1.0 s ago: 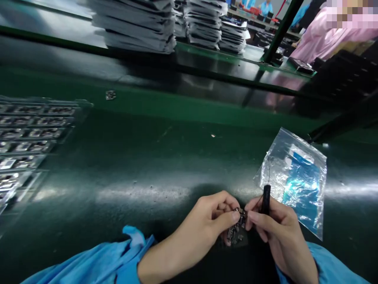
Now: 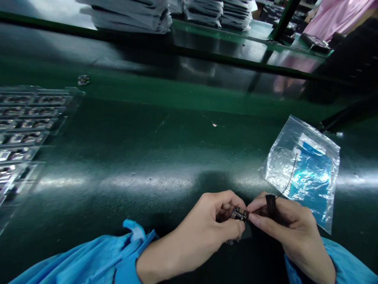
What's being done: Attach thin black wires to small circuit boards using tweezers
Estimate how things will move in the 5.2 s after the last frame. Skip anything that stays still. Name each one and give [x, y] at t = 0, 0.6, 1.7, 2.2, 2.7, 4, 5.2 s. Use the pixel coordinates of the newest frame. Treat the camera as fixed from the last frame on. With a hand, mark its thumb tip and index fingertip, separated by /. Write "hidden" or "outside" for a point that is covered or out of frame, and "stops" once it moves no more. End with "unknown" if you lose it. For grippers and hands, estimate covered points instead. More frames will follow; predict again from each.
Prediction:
small circuit board with thin black wire: [239, 216] [241, 219] [237, 230] [238, 229] [236, 228] [229, 226] [224, 238]
black tweezers: [271, 207] [275, 210] [259, 205] [257, 204] [256, 205] [299, 215] [288, 241]
left hand: [247, 226]/[250, 224] [252, 231]/[255, 229] [246, 206]/[246, 220] [244, 206]/[246, 226] [244, 204]/[247, 225] [237, 200]/[236, 218] [237, 214]/[240, 230]
right hand: [248, 213]/[247, 216] [249, 213]/[250, 223] [242, 213]/[243, 228] [242, 218]/[245, 225] [242, 214]/[245, 226] [280, 215]/[270, 216] [256, 235]/[252, 229]

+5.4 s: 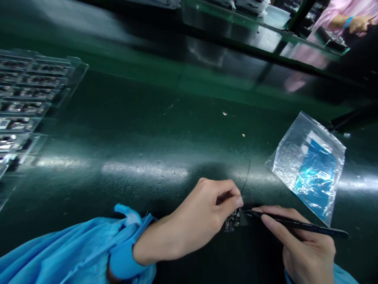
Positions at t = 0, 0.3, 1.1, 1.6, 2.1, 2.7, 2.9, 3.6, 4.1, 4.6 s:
black tweezers: [297, 223] [290, 212] [291, 216] [291, 212] [286, 201] [283, 200] [283, 200] [282, 199] [283, 200] [285, 201]
right hand: [263, 216]/[261, 212] [261, 205]/[258, 202] [262, 208]/[260, 206] [266, 207]/[265, 207] [270, 195]/[264, 197] [269, 197]/[263, 197] [270, 199]/[264, 199] [266, 196]/[262, 197] stops

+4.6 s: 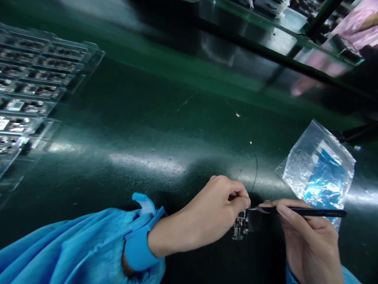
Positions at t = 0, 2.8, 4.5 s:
small circuit board with thin black wire: [240, 225] [248, 233] [243, 241]
black tweezers: [298, 211] [278, 219] [264, 213]
left hand: [251, 199]/[251, 220] [257, 207]/[252, 229] [251, 217]/[237, 230]
right hand: [277, 204]/[273, 204] [256, 214]/[256, 232] [249, 230]/[262, 245]

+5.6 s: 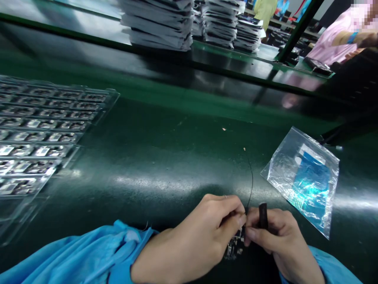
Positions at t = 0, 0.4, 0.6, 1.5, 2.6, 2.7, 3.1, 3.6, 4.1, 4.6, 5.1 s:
small circuit board with thin black wire: [236, 242] [235, 238] [236, 239] [235, 241] [235, 241] [235, 240] [240, 229] [236, 238] [235, 239] [235, 238] [243, 226]
black tweezers: [263, 221] [261, 217] [261, 214] [260, 219] [260, 216] [259, 216] [260, 229] [258, 216] [260, 214] [258, 217] [269, 205]
left hand: [243, 214]/[239, 238] [241, 212]/[237, 231] [243, 212]/[240, 230] [241, 214]/[234, 235] [240, 210]/[237, 232] [241, 211]/[236, 233] [237, 212]/[233, 234] [240, 210]/[236, 231] [244, 212]/[243, 228] [243, 210]/[241, 228] [246, 212]/[247, 223]
right hand: [242, 227]/[251, 247] [242, 230]/[249, 241] [242, 226]/[244, 234] [241, 226]/[251, 244] [242, 226]/[248, 239] [241, 225]/[249, 239] [244, 223]/[242, 237] [241, 224]/[245, 239] [241, 226]/[244, 237] [241, 225]/[247, 239] [249, 212]/[248, 222]

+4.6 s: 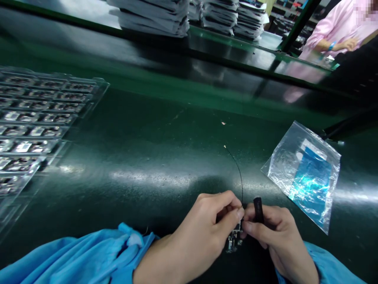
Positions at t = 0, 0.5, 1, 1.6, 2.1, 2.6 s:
small circuit board with thin black wire: [234, 237] [243, 225] [242, 223] [241, 218] stops
black tweezers: [259, 215] [270, 203] [271, 207] [270, 223] [267, 235] [268, 227]
left hand: [243, 208]/[241, 227] [246, 210]/[247, 221] [245, 215]/[245, 222] [246, 220]/[247, 226] [241, 221]/[240, 227] [244, 220]/[242, 227]
right hand: [241, 223]/[247, 237] [249, 210]/[248, 221] [246, 220]/[248, 226] [247, 226]/[246, 233] stops

